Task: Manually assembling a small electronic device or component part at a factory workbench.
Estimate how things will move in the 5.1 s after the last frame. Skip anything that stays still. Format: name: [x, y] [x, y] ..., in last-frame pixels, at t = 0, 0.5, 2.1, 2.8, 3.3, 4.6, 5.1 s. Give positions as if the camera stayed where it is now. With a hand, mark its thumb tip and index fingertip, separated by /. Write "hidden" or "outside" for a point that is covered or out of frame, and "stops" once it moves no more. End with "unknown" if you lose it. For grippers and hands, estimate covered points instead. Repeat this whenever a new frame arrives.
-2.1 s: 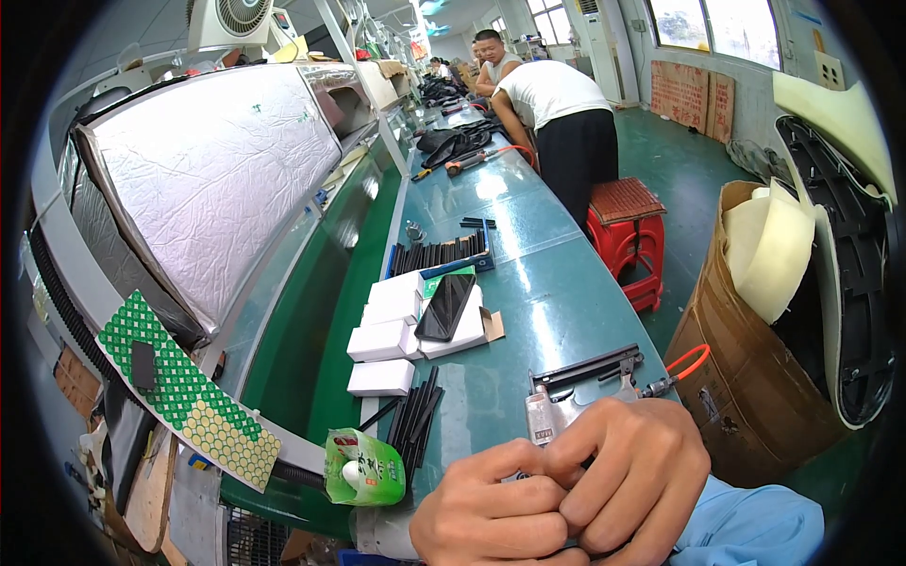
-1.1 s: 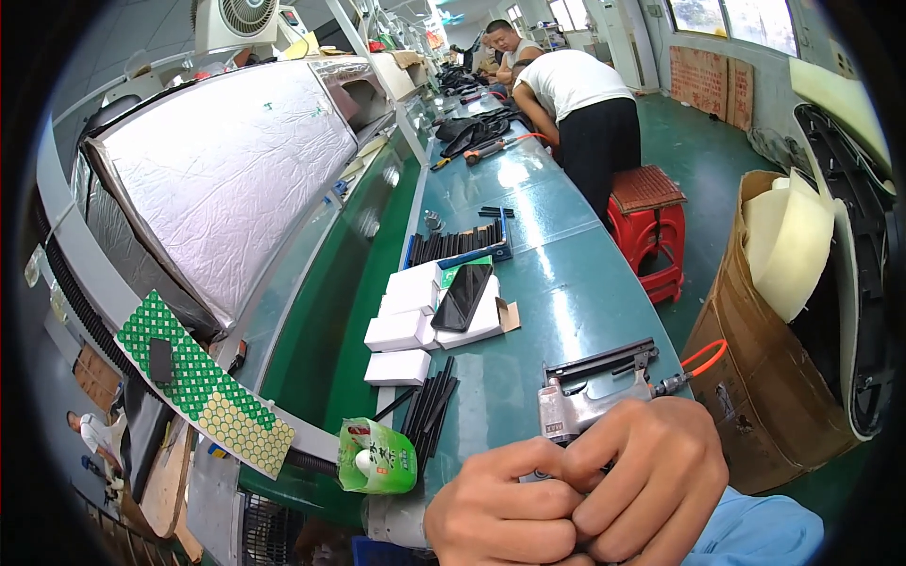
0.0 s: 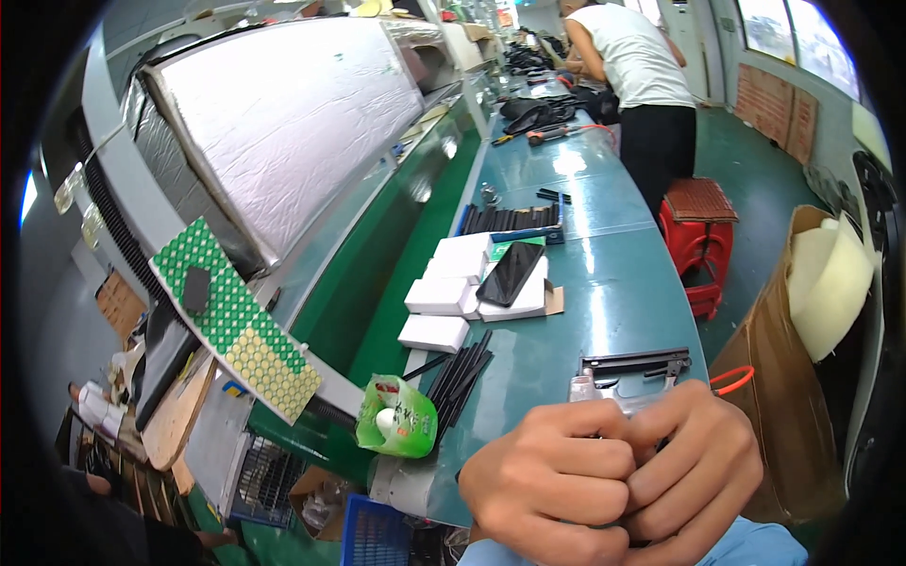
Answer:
small dark metal part: [597, 437] [589, 441] [583, 447] [587, 439] [579, 442] stops
left hand: outside/[617, 534] [612, 565]/[601, 536] [607, 564]/[600, 532] [620, 563]/[606, 534] [622, 560]/[607, 535] [617, 560]/[602, 535] [613, 558]/[599, 533]

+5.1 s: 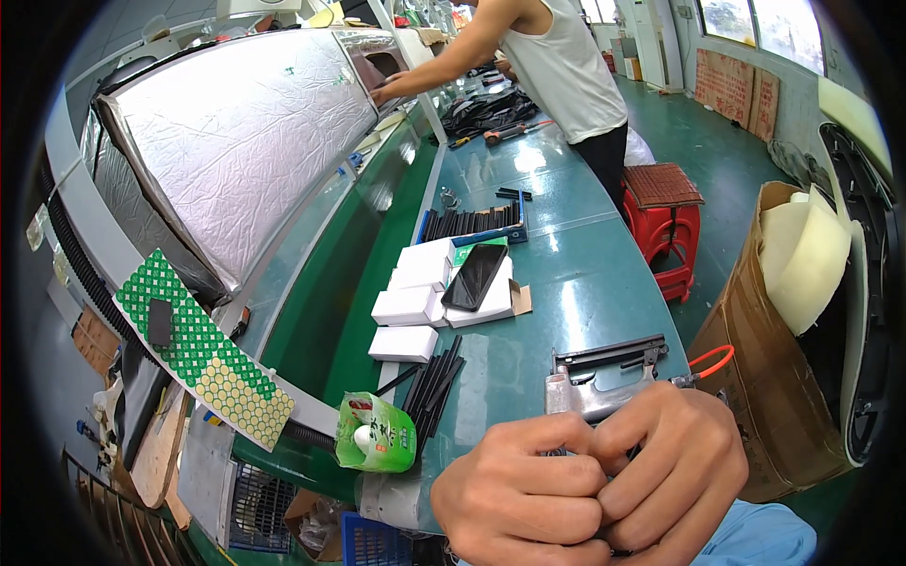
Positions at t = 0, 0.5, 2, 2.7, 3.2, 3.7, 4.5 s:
small dark metal part: [558, 453] [559, 455] [547, 456] [556, 454] [556, 458] [580, 466] [560, 457]

